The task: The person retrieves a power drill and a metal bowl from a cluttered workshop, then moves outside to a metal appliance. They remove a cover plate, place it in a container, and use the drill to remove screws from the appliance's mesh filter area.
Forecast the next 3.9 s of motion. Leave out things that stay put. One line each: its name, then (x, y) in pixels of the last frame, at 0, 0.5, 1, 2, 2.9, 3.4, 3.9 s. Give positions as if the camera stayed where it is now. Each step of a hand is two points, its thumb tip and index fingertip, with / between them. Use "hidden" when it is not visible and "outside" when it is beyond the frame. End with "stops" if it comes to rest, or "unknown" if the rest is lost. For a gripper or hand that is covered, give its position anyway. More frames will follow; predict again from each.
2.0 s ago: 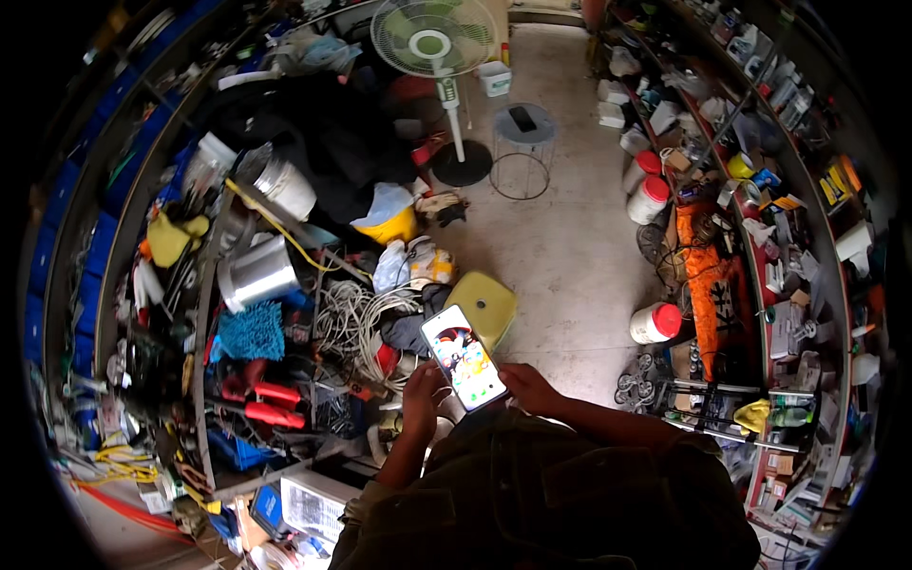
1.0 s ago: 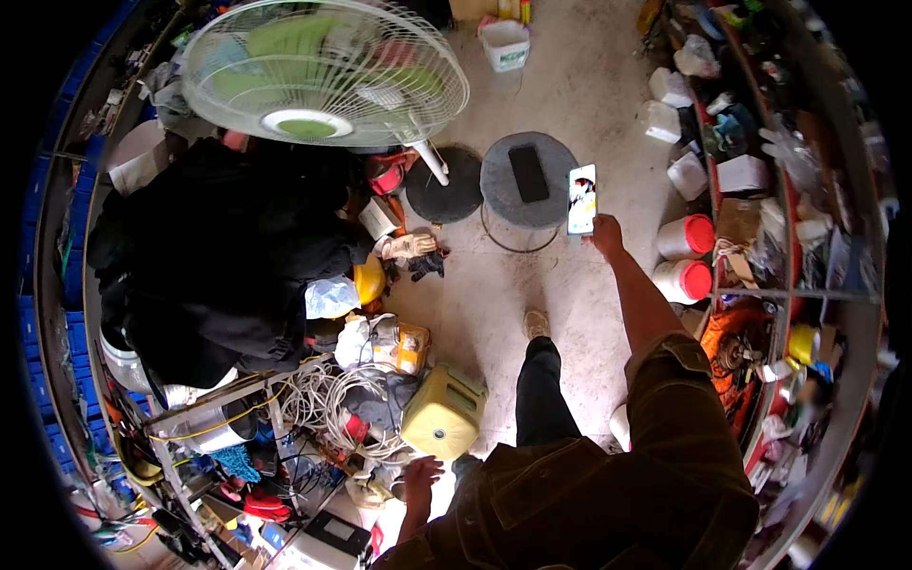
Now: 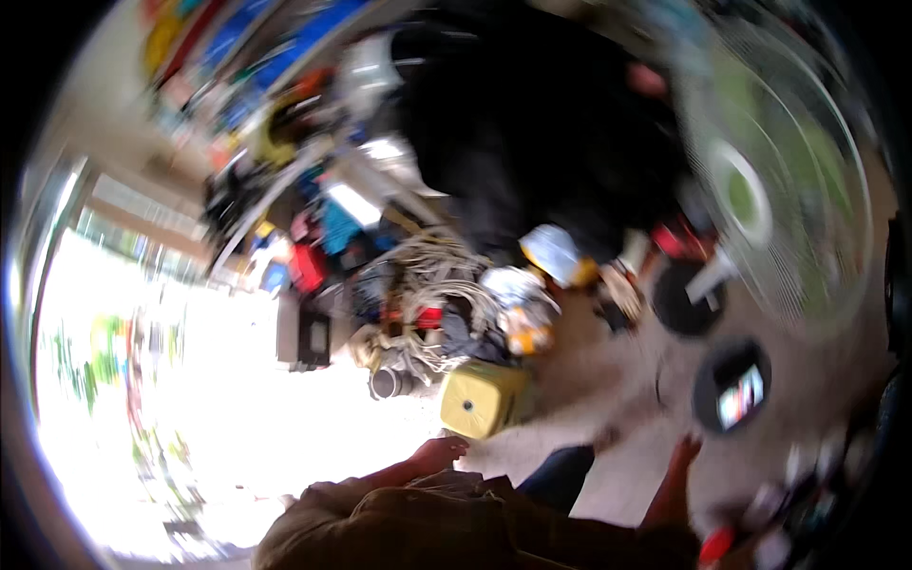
green cordless drill bunched with small hand tools: hidden (220, 233) (220, 233) (245, 208) (187, 232) (222, 292) (238, 325)
left hand: (460, 451)/(466, 448) (348, 414)/(354, 412) (269, 381)/(267, 377) (237, 198)/(241, 199) (171, 254)/(154, 237) (193, 261)/(182, 241) (200, 302)/(174, 283)
right hand: (687, 430)/(694, 429) (474, 423)/(478, 411) (420, 415)/(423, 401) (300, 344)/(306, 334) (205, 259)/(204, 234) (208, 309)/(224, 266) (227, 338)/(230, 301)

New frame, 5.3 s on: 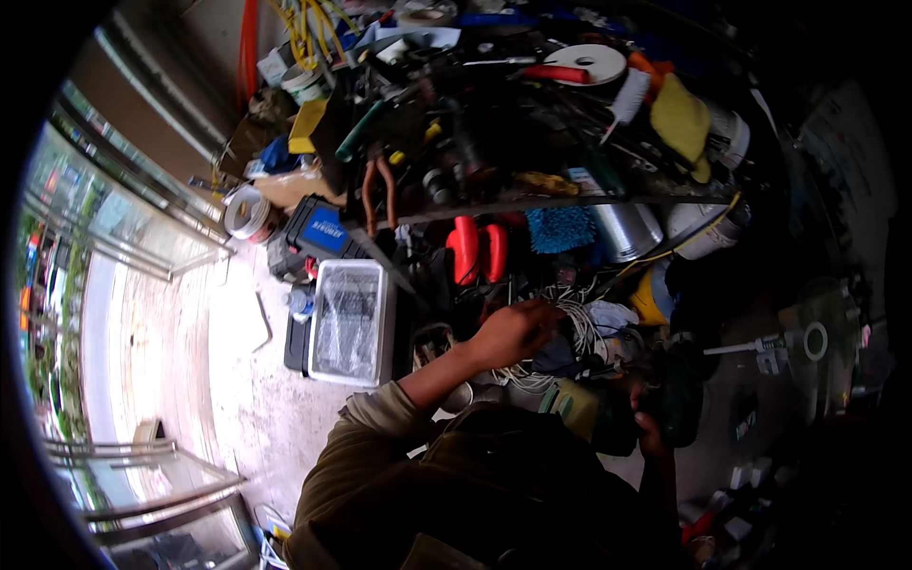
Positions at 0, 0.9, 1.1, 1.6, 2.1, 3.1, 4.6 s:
green cordless drill bunched with small hand tools: (664, 402) (633, 464) (621, 464) (545, 453) (518, 466) (512, 460) hidden
left hand: (547, 335)/(558, 317) (415, 491)/(416, 489) (421, 481)/(420, 479) (431, 430)/(430, 428) (444, 413)/(440, 415) (447, 418)/(446, 419) (447, 412)/(450, 416)
right hand: (636, 417)/(645, 384) (621, 481)/(623, 452) (607, 480)/(610, 453) (537, 462)/(533, 455) (514, 470)/(512, 459) (508, 465)/(506, 453) unknown

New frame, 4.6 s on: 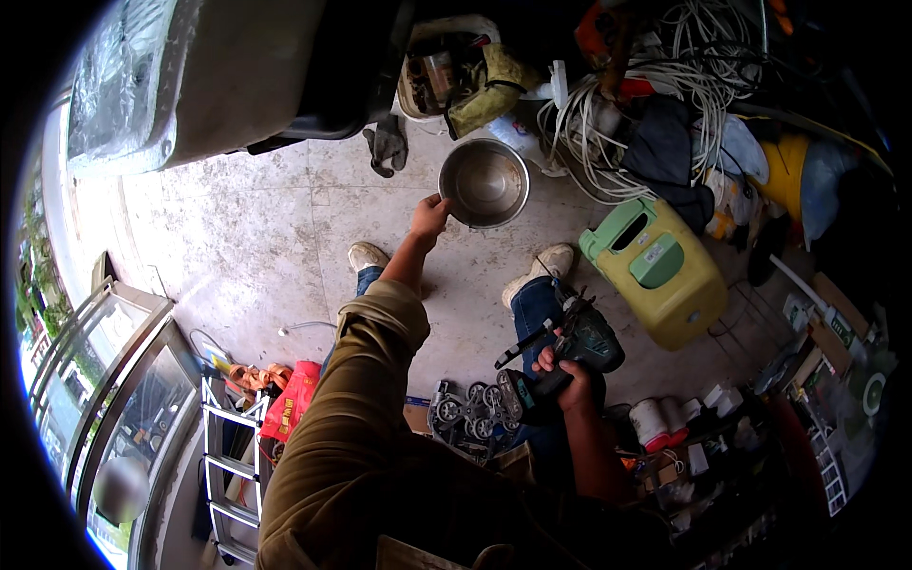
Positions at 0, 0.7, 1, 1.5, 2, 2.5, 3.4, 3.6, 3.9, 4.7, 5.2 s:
green cordless drill bunched with small hand tools: hidden (570, 352) (569, 349) (507, 407) (96, 414) hidden hidden hidden hidden hidden (48, 178)
deep steel bowl: (484, 182) (489, 183) (419, 238) (291, 473) (237, 450) (222, 432) (95, 343) (88, 324) (68, 312) (72, 287) (86, 262)
left hand: (450, 199)/(454, 208) (453, 195)/(448, 206) (386, 260)/(385, 267) (309, 485)/(316, 485) (258, 458)/(271, 457) (236, 441)/(248, 440) (108, 353)/(115, 354) (99, 335)/(107, 337) (77, 321)/(83, 322) (79, 291)/(83, 291) (93, 264)/(97, 263)

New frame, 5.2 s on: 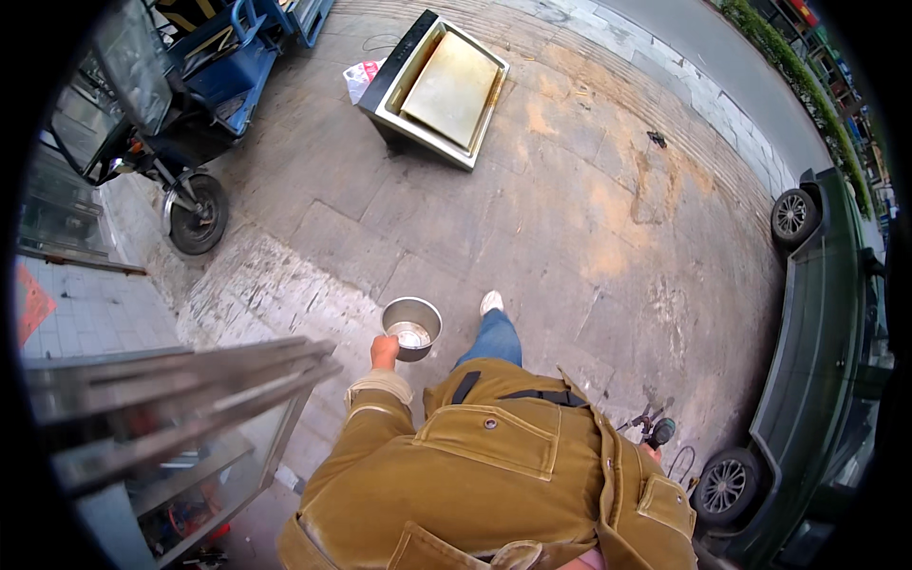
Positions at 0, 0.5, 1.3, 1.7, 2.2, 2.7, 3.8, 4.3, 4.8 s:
green cordless drill bunched with small hand tools: (658, 435) (681, 344) (696, 295) (699, 207) (703, 127) (692, 151) (690, 123) (631, 60) (572, 39)
deep steel bowl: (410, 326) (465, 242) (483, 226) stops
dark work glove with orange cuff: (657, 138) (657, 138) (657, 138) (657, 138) (657, 138) (657, 138) (583, 137) (551, 154) (552, 162)
left hand: (393, 338)/(388, 344) (458, 254)/(454, 265) (479, 240)/(478, 240) (536, 169)/(534, 171) (596, 74)/(594, 76) (654, 109)/(656, 112) (580, 130)/(574, 134) (550, 157)/(551, 160) (547, 165)/(549, 171)
right hand: (641, 448)/(643, 444) (672, 356)/(674, 357) (692, 302)/(693, 302) (697, 208)/(698, 211) (697, 125)/(697, 125) (687, 148)/(686, 149) (689, 123)/(687, 124) (632, 63)/(629, 65) (574, 41)/(570, 42)

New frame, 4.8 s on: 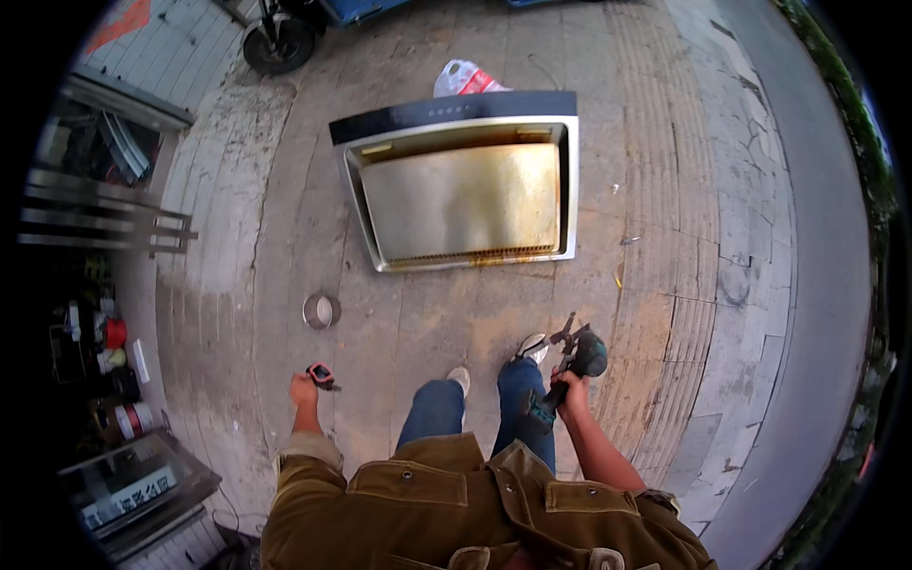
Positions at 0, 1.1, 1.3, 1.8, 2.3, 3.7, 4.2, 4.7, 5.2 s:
green cordless drill bunched with small hand tools: (573, 370) (557, 261) (555, 265) (558, 273) (569, 273) (570, 296) (613, 282) (585, 309) (573, 311)
dark work glove with orange cuff: (322, 376) (380, 252) (382, 254) (380, 255) (367, 262) (337, 159) (313, 167) (309, 190) (306, 188)
greasy metal cover plate: (460, 202) (460, 203) (463, 204) (461, 205) (458, 220) (454, 137) (444, 141) (459, 151) (459, 151)
left hand: (311, 372)/(308, 375) (372, 247)/(376, 252) (375, 245)/(379, 248) (376, 240)/(381, 245) (363, 247)/(372, 250) (314, 139)/(330, 140) (293, 157)/(310, 153) (292, 179)/(311, 176) (284, 180)/(301, 175)
right hand: (562, 377)/(564, 367) (563, 259)/(561, 255) (561, 260)/(558, 256) (568, 267)/(566, 261) (583, 269)/(584, 263) (584, 292)/(591, 279) (609, 286)/(617, 277) (582, 323)/(596, 315) (577, 326)/(586, 317)

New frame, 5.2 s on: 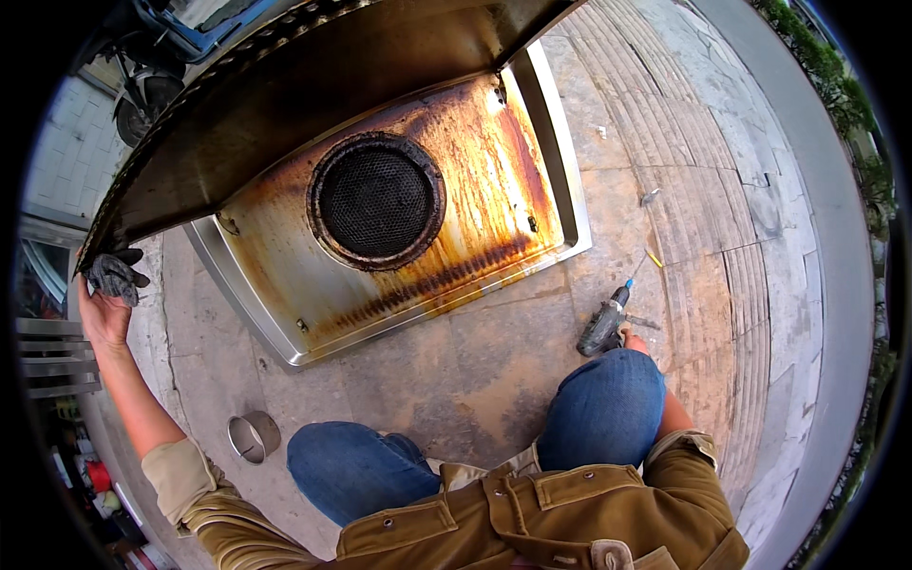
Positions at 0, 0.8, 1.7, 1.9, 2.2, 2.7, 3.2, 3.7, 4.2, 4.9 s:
dark work glove with orange cuff: (114, 276) (239, 376) (119, 365) (138, 409) (186, 485) outside hidden hidden hidden hidden
greasy metal cover plate: (314, 100) (371, 228) (287, 207) (271, 212) (274, 180) (664, 188) hidden hidden hidden hidden
left hand: (84, 274)/(102, 258) (230, 374)/(236, 369) (131, 359)/(128, 360) (147, 406)/(140, 400) (208, 483)/(185, 464) outside unknown
right hand: (616, 347)/(623, 329) (542, 338)/(530, 320) (487, 374)/(474, 354) (496, 384)/(482, 363) (530, 400)/(524, 386) (757, 566)/(755, 555) (832, 480)/(826, 469) (765, 524)/(755, 507) outside unknown

